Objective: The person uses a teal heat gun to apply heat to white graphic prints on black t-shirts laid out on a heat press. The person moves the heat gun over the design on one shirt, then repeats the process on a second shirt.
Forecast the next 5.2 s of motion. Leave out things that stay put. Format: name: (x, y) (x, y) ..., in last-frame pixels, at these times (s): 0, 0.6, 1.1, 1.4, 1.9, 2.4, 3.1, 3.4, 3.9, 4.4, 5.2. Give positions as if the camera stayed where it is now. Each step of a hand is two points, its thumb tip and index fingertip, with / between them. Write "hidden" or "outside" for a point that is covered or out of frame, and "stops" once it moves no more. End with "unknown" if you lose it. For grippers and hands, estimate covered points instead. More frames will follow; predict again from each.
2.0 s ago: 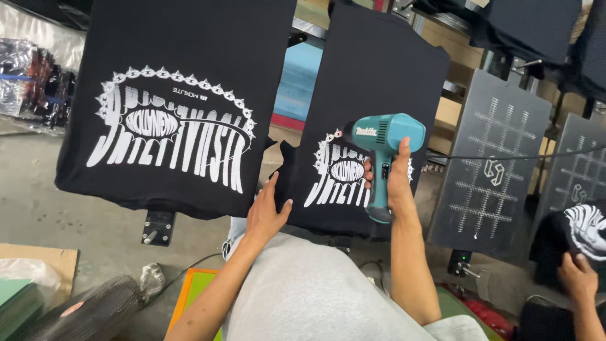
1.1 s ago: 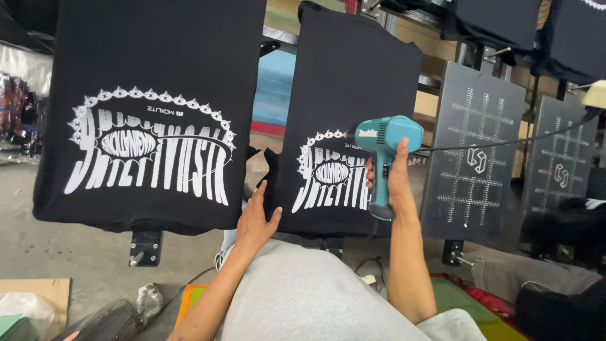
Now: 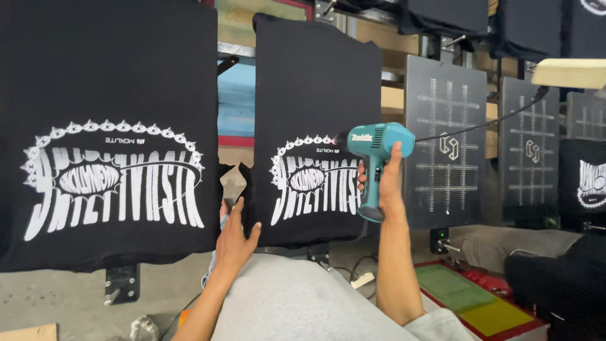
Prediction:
teal heat gun: (376, 152) (398, 157) (408, 165) (413, 169) (416, 186) (393, 167) (375, 162) (366, 161) (354, 160) (370, 160) (359, 158)
left hand: (259, 231)/(242, 204) (261, 228)/(243, 203) (268, 228)/(253, 201) (270, 228)/(255, 200) (275, 229)/(262, 201) (277, 240)/(268, 206) (275, 246)/(268, 213) stops
right hand: (406, 146)/(362, 168) (415, 157)/(380, 171) (430, 165)/(393, 178) (431, 169)/(395, 181) (435, 183)/(400, 197) (411, 163)/(377, 181) (402, 157)/(362, 176) (391, 154)/(353, 175) (380, 152)/(343, 176) (397, 154)/(358, 172) (385, 151)/(347, 172)

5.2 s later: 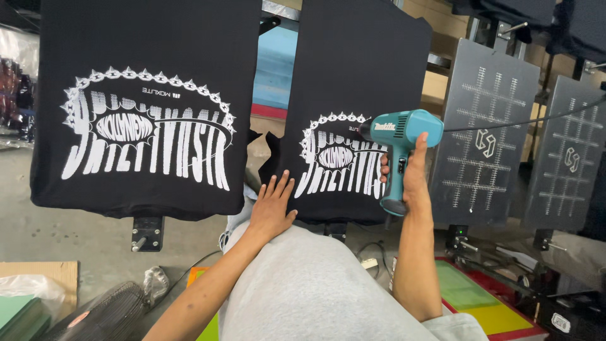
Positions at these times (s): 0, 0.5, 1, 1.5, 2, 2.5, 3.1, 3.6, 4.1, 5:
teal heat gun: (401, 142) (392, 142) (416, 150) (369, 186) (393, 225) (441, 242) (351, 225) (336, 203) (329, 212) (333, 200)
left hand: (295, 218)/(293, 186) (295, 218)/(293, 186) (297, 217)/(294, 185) (264, 220)/(263, 190) (268, 245)/(256, 219) (252, 275)/(235, 253) (150, 303)/(147, 301) (115, 238)/(144, 228) (100, 244)/(137, 230) (93, 244)/(131, 229)
right hand: (432, 138)/(384, 155) (425, 138)/(377, 154) (437, 145)/(397, 161) (399, 186)/(350, 201) (406, 229)/(371, 243) (465, 251)/(419, 248) (374, 229)/(334, 249) (360, 208)/(318, 217) (353, 216)/(313, 224) (357, 204)/(315, 214)

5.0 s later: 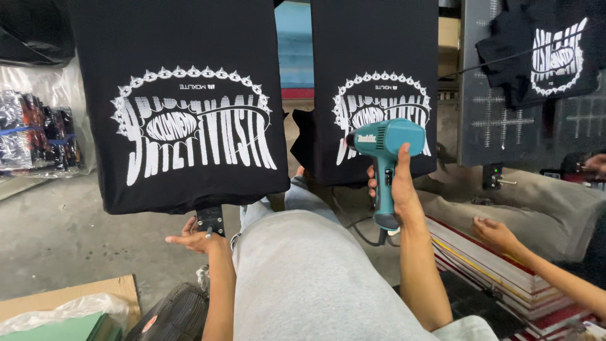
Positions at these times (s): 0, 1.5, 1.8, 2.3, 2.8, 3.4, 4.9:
teal heat gun: (386, 152) (387, 118) (389, 138) (388, 157) (383, 168) (390, 119) (400, 166)
right hand: (414, 148)/(370, 171) (414, 111)/(372, 137) (421, 128)/(375, 155) (417, 150)/(376, 177) (411, 158)/(372, 191) (420, 113)/(372, 135) (427, 159)/(383, 183)

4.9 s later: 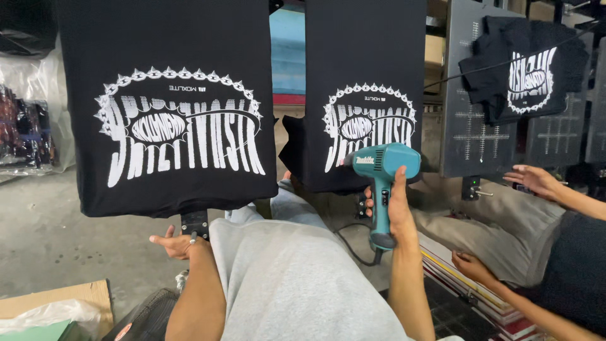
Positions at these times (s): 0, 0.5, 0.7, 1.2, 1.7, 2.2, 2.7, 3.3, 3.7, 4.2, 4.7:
teal heat gun: (383, 174) (387, 153) (389, 143) (387, 113) (391, 137) (388, 162) (386, 161) (386, 114) (391, 120) (391, 148) (392, 167)
right hand: (410, 169)/(367, 191) (418, 149)/(371, 163) (420, 140)/(372, 152) (418, 110)/(372, 127) (421, 130)/(375, 149) (415, 157)/(372, 178) (415, 155)/(370, 175) (419, 107)/(369, 128) (424, 114)/(375, 132) (423, 148)/(379, 173) (422, 159)/(377, 184)

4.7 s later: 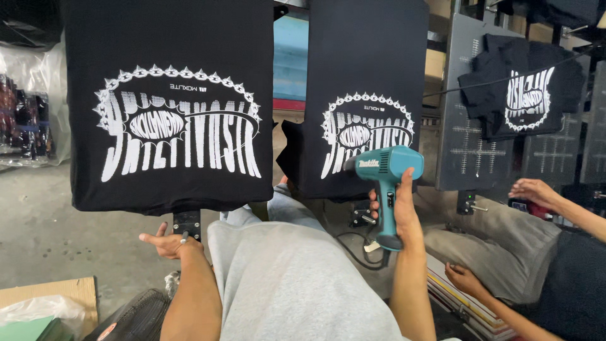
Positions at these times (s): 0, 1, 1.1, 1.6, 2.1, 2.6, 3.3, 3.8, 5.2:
teal heat gun: (387, 177) (387, 123) (387, 123) (391, 146) (391, 174) (397, 173) (393, 139) (391, 130) (402, 136)
right hand: (417, 171)/(372, 193) (421, 117)/(372, 137) (414, 117)/(372, 137) (420, 141)/(375, 160) (422, 170)/(379, 189) (431, 173)/(383, 186) (423, 138)/(376, 154) (419, 128)/(374, 146) (434, 131)/(387, 149)

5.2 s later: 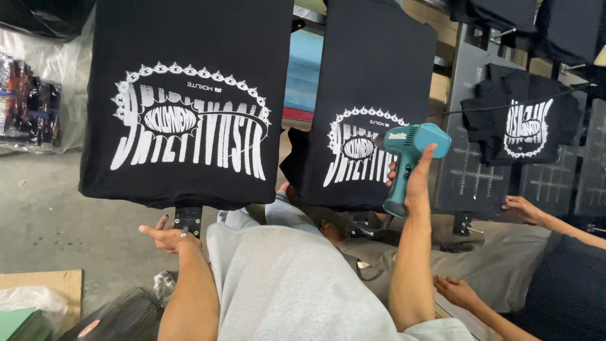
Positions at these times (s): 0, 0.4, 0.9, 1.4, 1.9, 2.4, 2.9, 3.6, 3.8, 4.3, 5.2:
teal heat gun: (410, 152) (405, 162) (403, 155) (401, 164) (399, 156) (396, 169) (395, 156) (391, 168) (389, 163) (407, 176) (401, 197)
right hand: (441, 150)/(394, 164) (439, 158)/(392, 175) (435, 153)/(389, 166) (432, 161)/(385, 180) (426, 155)/(383, 170) (421, 173)/(380, 189) (423, 154)/(378, 164) (424, 169)/(374, 191) (423, 160)/(377, 180) (433, 177)/(392, 189) (434, 196)/(385, 213)

